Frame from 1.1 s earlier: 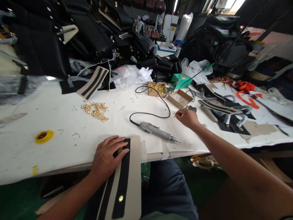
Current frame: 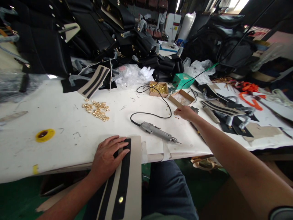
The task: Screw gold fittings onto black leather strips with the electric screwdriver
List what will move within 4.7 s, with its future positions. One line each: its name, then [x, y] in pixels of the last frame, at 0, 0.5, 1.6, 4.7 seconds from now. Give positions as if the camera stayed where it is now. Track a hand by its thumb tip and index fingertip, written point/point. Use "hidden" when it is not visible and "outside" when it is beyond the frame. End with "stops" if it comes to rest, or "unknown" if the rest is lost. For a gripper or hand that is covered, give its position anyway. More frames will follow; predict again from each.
beige and black striped leather panel: [121, 180] [121, 180] [121, 181] [127, 181]
right hand: [175, 112]/[176, 114] [179, 110]/[178, 111] [181, 113]/[182, 116] [183, 118]/[184, 120]

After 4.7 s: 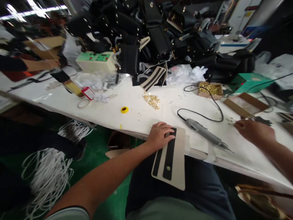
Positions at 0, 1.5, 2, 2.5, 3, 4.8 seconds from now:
grey electric screwdriver: [206, 134] [206, 134] [206, 134] [202, 128] [197, 110] [183, 114]
small gold screw: hidden hidden [174, 131] hidden hidden [168, 130]
right hand: [243, 124]/[243, 127] [174, 133]/[178, 135] [175, 133]/[177, 136] [204, 135]/[207, 129] [190, 115]/[189, 117] [171, 121]/[180, 127]

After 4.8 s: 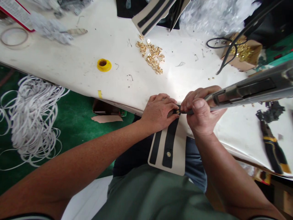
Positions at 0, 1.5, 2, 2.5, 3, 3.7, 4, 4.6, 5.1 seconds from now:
beige and black striped leather panel: [169, 142] [171, 140] [169, 133] [170, 135] [175, 140] [194, 160] [193, 161] [192, 164] [214, 182]
grey electric screwdriver: [243, 90] [235, 79] [201, 96] [214, 106] stops
left hand: [178, 115]/[178, 110] [178, 116]/[177, 110] [176, 114]/[179, 102] [175, 116]/[171, 112] [166, 132]/[165, 133] [196, 154]/[194, 145] [194, 155]/[190, 146] [193, 156]/[191, 149] [215, 183]/[207, 166]
right hand: [193, 100]/[196, 109] [202, 93]/[195, 99] [202, 101]/[205, 94] [189, 139]/[193, 130] [167, 177]/[164, 180] [206, 159]/[204, 161] [207, 161]/[204, 160] [206, 166]/[202, 163] [220, 188]/[235, 196]

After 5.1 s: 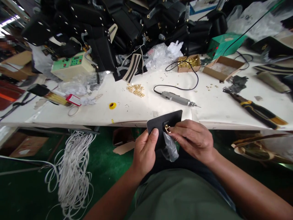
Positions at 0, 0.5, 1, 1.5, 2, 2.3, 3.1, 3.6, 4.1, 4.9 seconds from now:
beige and black striped leather panel: [163, 131] [168, 128] [168, 130] [167, 131] [165, 138] [166, 135] [152, 135] [150, 144] [150, 133] [159, 132]
left hand: [157, 128]/[164, 128] [161, 140]/[164, 131] [163, 136]/[167, 130] [164, 134]/[170, 134] [162, 131]/[164, 141] [163, 131]/[167, 135] [150, 143]/[158, 127] [143, 136]/[151, 132] [149, 133]/[152, 127] [156, 137]/[157, 133]
right hand: [172, 136]/[169, 131] [173, 138]/[175, 133] [175, 137]/[174, 130] [175, 132]/[172, 130] [171, 126]/[170, 129] [171, 126]/[170, 128] [160, 131]/[158, 125] [154, 132]/[157, 130] [158, 139]/[155, 138] [165, 144]/[163, 142]

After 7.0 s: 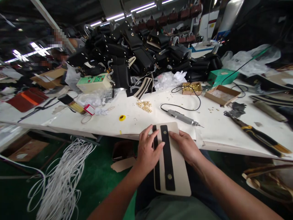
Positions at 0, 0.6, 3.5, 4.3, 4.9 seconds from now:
beige and black striped leather panel: [170, 160] [169, 151] [174, 149] stops
grey electric screwdriver: [182, 118] [182, 118] [167, 112] stops
small gold screw: [165, 132] [168, 131] [172, 131] stops
left hand: [161, 142]/[160, 130] [166, 136]/[165, 127] [175, 135]/[172, 130] stops
right hand: [169, 131]/[165, 133] [172, 131]/[173, 128] [163, 115]/[168, 116] [164, 111]/[173, 114] [166, 112]/[173, 115]

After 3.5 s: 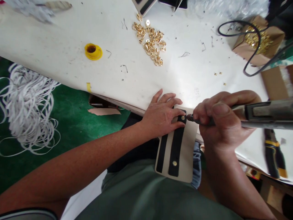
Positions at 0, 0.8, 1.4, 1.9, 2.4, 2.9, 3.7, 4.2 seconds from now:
beige and black striped leather panel: [177, 145] [176, 144] [176, 145] [174, 148] [174, 145] [178, 151] outside outside
grey electric screwdriver: [252, 115] [240, 111] [252, 113] [272, 92] [214, 102] [229, 118] stops
left hand: [185, 126]/[183, 116] [185, 125]/[183, 116] [185, 126]/[183, 116] [179, 123]/[182, 114] [179, 120]/[185, 107] [182, 129]/[196, 122] outside outside/[231, 204]
right hand: [210, 105]/[220, 112] [229, 96]/[234, 112] [231, 103]/[234, 116] [224, 100]/[219, 101] [209, 107]/[216, 97] [196, 140]/[212, 127] outside outside

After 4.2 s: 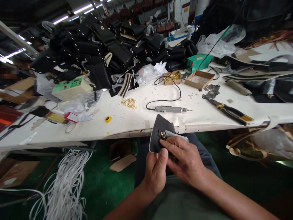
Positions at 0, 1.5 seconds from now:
beige and black striped leather panel: [161, 134] [158, 147]
left hand: [164, 150]/[168, 138] [155, 126]/[156, 138]
right hand: [165, 155]/[160, 143] [170, 143]/[165, 138]

